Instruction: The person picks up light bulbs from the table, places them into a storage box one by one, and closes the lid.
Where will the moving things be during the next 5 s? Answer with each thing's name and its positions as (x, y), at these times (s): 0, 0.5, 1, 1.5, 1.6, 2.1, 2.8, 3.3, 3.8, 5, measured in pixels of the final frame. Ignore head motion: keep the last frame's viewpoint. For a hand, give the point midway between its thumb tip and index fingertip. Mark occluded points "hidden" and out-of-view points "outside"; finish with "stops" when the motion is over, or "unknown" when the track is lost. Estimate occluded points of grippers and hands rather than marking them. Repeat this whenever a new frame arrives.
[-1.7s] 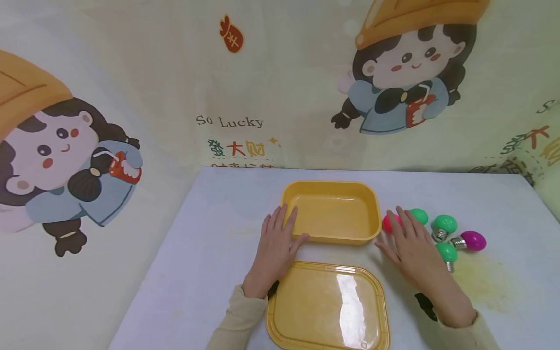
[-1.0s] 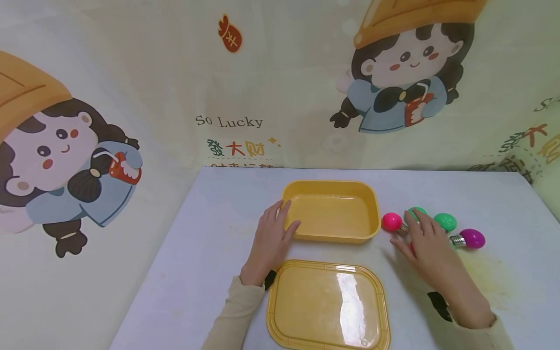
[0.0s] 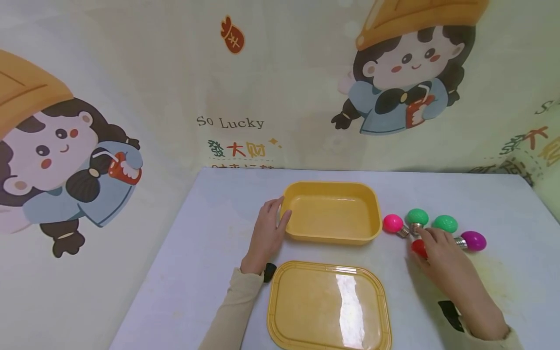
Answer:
red light bulb: (420, 249) (420, 249) (419, 249) (418, 249) (418, 249) (415, 246) (407, 234) (393, 225) (377, 219) (339, 214)
right hand: (416, 246) (417, 254) (415, 254) (414, 252) (414, 252) (409, 249) (401, 236) (388, 228) (373, 223) (334, 217)

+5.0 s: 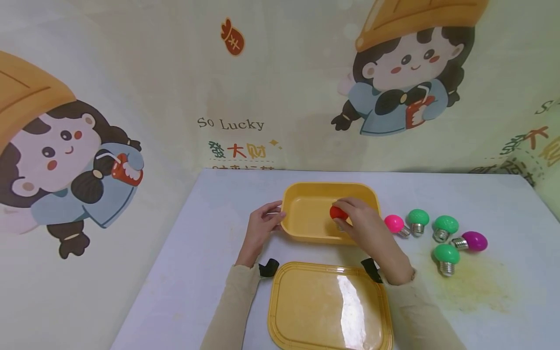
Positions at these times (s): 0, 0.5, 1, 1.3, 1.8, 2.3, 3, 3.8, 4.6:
red light bulb: (339, 214) (328, 211) (315, 216) (309, 220) (304, 221) (301, 221) (294, 223) stops
right hand: (335, 217) (323, 215) (311, 217) (305, 221) (300, 223) (297, 220) (308, 219) (332, 218) (363, 217)

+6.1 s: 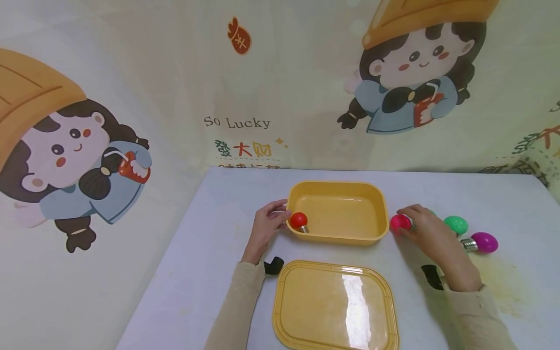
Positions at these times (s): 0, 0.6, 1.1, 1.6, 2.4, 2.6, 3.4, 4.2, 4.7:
pink light bulb: (402, 223) (402, 219) (401, 212) (398, 209) (380, 207) (374, 208) (348, 210) (331, 213) (320, 217)
right hand: (401, 224) (401, 222) (399, 215) (395, 211) (377, 210) (371, 211) (345, 213) (328, 216) (318, 217)

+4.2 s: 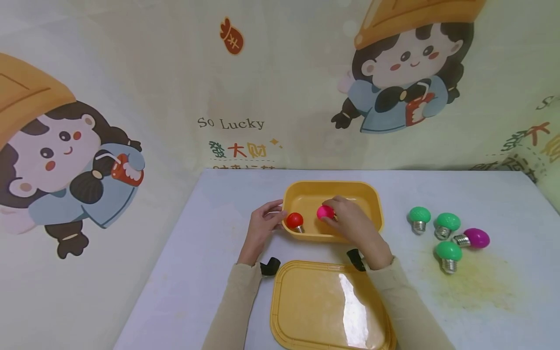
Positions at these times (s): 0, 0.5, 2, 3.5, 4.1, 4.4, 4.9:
pink light bulb: (326, 213) (315, 216) (311, 219) stops
right hand: (324, 216) (313, 217) (311, 214) (344, 211) (359, 208) (369, 207) (385, 207)

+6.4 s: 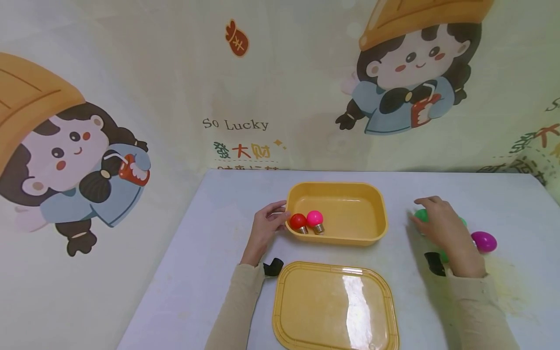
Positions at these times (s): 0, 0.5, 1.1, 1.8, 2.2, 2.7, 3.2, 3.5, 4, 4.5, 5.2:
green light bulb: (423, 217) (421, 220) (418, 216) (405, 209) (396, 207) (388, 205) (373, 208) (364, 210) (353, 214) (343, 219) (336, 222)
right hand: (418, 212) (421, 216) (417, 213) (403, 207) (394, 205) (385, 205) (369, 208) (362, 210) (351, 213) (341, 217) (333, 220)

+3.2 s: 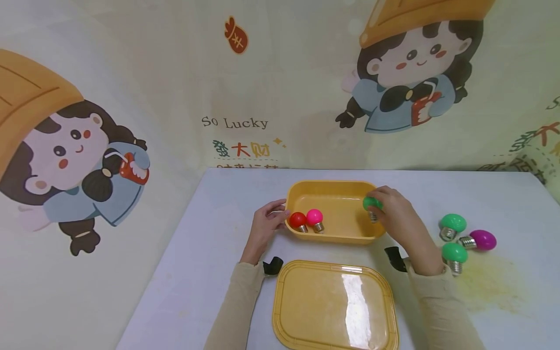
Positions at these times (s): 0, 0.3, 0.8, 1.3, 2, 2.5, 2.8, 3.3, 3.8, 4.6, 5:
green light bulb: (373, 207) (364, 209) (353, 213) (343, 218) (335, 220) stops
right hand: (369, 207) (362, 209) (351, 212) (341, 216) (333, 219) (333, 217) (339, 215) (350, 214) (366, 211) (396, 207) (411, 208)

